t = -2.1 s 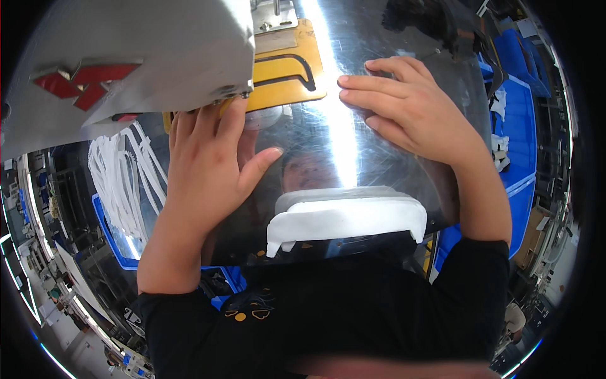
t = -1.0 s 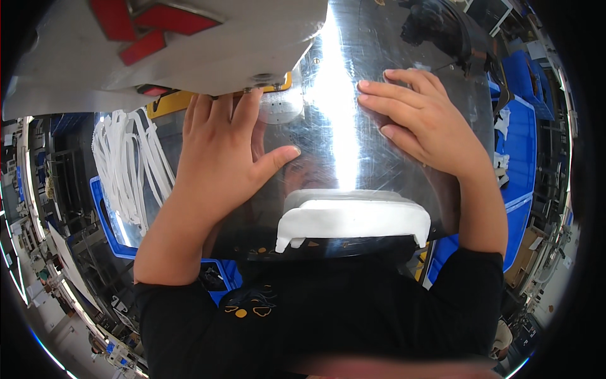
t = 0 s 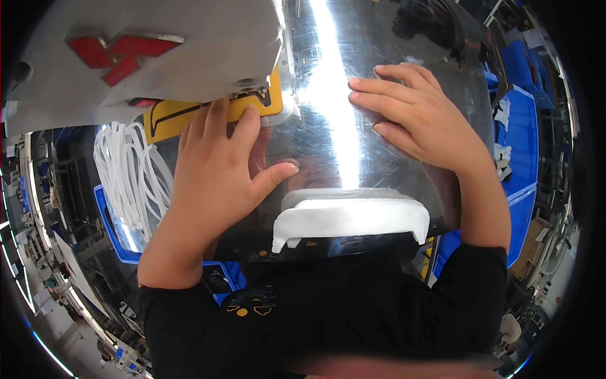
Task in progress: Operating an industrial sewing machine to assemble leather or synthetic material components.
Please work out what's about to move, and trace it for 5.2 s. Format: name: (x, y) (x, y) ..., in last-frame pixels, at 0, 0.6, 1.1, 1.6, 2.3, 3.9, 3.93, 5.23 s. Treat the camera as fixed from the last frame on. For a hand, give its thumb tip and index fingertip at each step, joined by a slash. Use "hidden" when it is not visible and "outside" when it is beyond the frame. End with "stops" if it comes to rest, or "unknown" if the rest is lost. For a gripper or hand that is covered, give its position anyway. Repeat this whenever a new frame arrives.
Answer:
yellow hinged sewing template: (210, 106) (241, 103) (256, 98) (260, 97) (351, 88) stops
black curved piece with white backing: hidden hidden hidden hidden (353, 83) (251, 122) (208, 125) hidden
left hand: (281, 166)/(248, 107) (306, 190)/(279, 121) (284, 169)/(297, 125) (292, 166)/(301, 124) (292, 166)/(295, 118) (149, 189)/(149, 172) (118, 197)/(121, 179) (175, 205)/(173, 199)
right hand: (381, 121)/(360, 100) (379, 120)/(360, 99) (382, 110)/(379, 96) (363, 107)/(365, 94) (411, 59)/(404, 47) (437, 76)/(441, 66) (436, 71)/(438, 61) (395, 87)/(393, 78)

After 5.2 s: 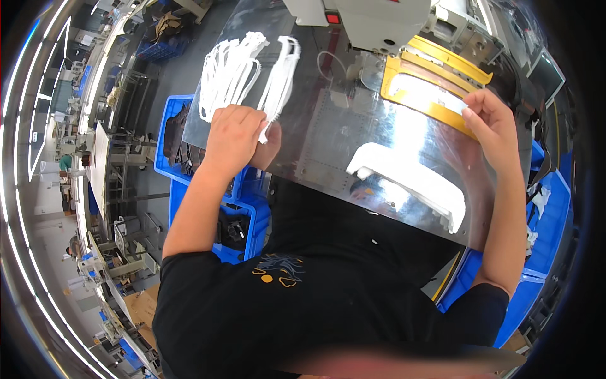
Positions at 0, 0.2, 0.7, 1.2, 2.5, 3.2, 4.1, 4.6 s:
white notched narrow strip: (278, 87) (278, 87) (278, 87) (278, 93) (385, 89) (444, 98) stops
white notched narrow strip: (286, 85) (286, 85) (286, 85) (289, 92) (320, 50) stops
left hand: (262, 124)/(263, 119) (262, 120)/(261, 116) (284, 93)/(264, 88) (282, 43)/(272, 40) (302, 62)/(288, 25) (378, 103)/(388, 75) (378, 131)/(387, 94) (371, 125)/(378, 93)
right hand: (464, 112)/(465, 106) (463, 113)/(463, 106) (459, 116)/(459, 108) (454, 117)/(456, 108) (435, 159)/(438, 90) (467, 124)/(475, 140) (469, 127)/(492, 141) (473, 129)/(493, 139)

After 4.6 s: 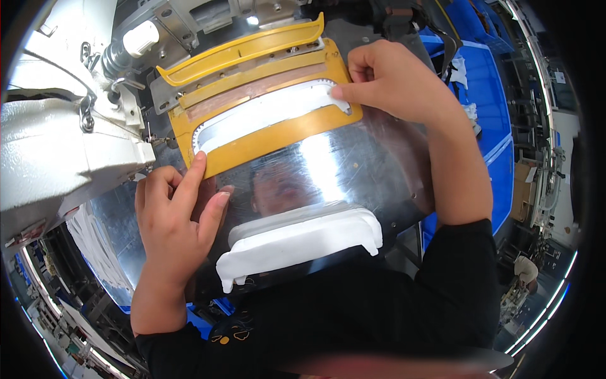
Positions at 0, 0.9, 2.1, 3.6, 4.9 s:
white notched narrow strip: (268, 116) (246, 122) (254, 134) (254, 134) hidden
white curved fabric piece: (301, 243) (301, 243) (291, 249) (268, 105) (257, 111)
left hand: (219, 198)/(198, 160) (219, 187)/(204, 157) (269, 244)/(244, 240) (236, 207)/(223, 194) (234, 193)/(209, 150)
right hand: (338, 95)/(372, 89) (297, 136)/(288, 119) (289, 263)/(273, 229) (256, 102)/(261, 95) (235, 118)/(241, 101)

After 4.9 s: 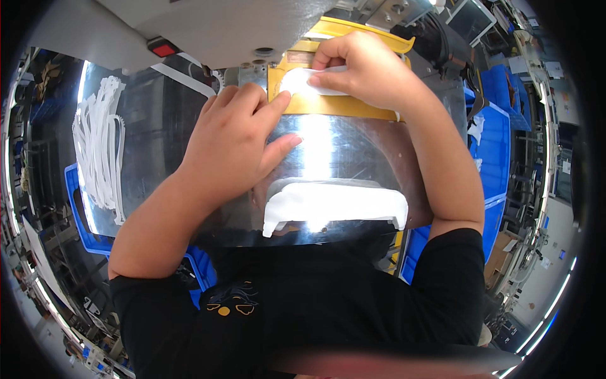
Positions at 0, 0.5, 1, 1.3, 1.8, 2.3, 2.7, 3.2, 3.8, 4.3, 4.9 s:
black curved piece with brown stripes: hidden hidden hidden hidden hidden hidden hidden (453, 16) (332, 87) (331, 83) (325, 79)
left hand: (288, 143)/(283, 96) (286, 138)/(280, 105) (275, 120)/(284, 92) (261, 119)/(275, 99) (260, 127)/(265, 103) (263, 131)/(266, 105) (269, 137)/(271, 104) (279, 141)/(275, 110) (278, 128)/(272, 112) (283, 142)/(289, 103) (285, 141)/(288, 101)
right hand: (312, 82)/(320, 72) (314, 80)/(327, 66) (386, 90)/(396, 101) (388, 91)/(403, 106) (382, 94)/(395, 102) (407, 122)/(396, 107) (453, 22)/(456, 25) (451, 7)/outside (319, 84)/(324, 79) (316, 77)/(325, 73) (302, 85)/(308, 72)

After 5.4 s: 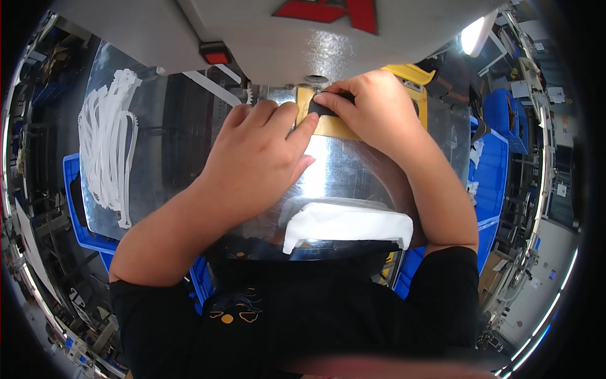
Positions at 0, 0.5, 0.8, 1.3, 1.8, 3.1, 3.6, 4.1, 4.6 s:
yellow hinged sewing template: (360, 104) (360, 104) (360, 104) (360, 104) (360, 104) (360, 104) (360, 104) (328, 97) (305, 93)
black curved piece with brown stripes: (345, 102) (360, 108) (363, 111) (360, 110) (360, 110) (362, 112) hidden hidden hidden
left hand: (304, 161)/(309, 122) (299, 150)/(308, 120) (295, 148)/(303, 118) (284, 143)/(288, 113) (280, 144)/(285, 114) (285, 160)/(291, 123) (289, 149)/(290, 130) (292, 147)/(293, 119) (293, 153)/(297, 119)
right hand: (321, 99)/(327, 88) (375, 102)/(395, 108) (400, 114)/(410, 127) (394, 113)/(405, 123) (400, 120)/(415, 129) (428, 110)/(427, 114) (437, 94)/(434, 77) (419, 94)/(414, 75) (410, 104)/(401, 88)

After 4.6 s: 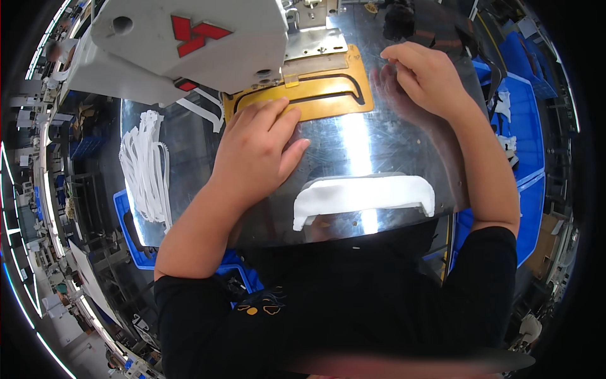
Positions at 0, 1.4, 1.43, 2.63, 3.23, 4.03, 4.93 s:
yellow hinged sewing template: (298, 89) (335, 76) (335, 75) (338, 78) (314, 87) hidden (233, 102)
left hand: (300, 144)/(294, 113) (308, 158)/(304, 122) (307, 158)/(303, 122) unknown
right hand: (402, 68)/(387, 56) (386, 105)/(374, 86) (385, 104)/(373, 85) (386, 100)/(371, 78) (384, 107)/(366, 86) (380, 110)/(362, 91) (381, 110)/(365, 93)

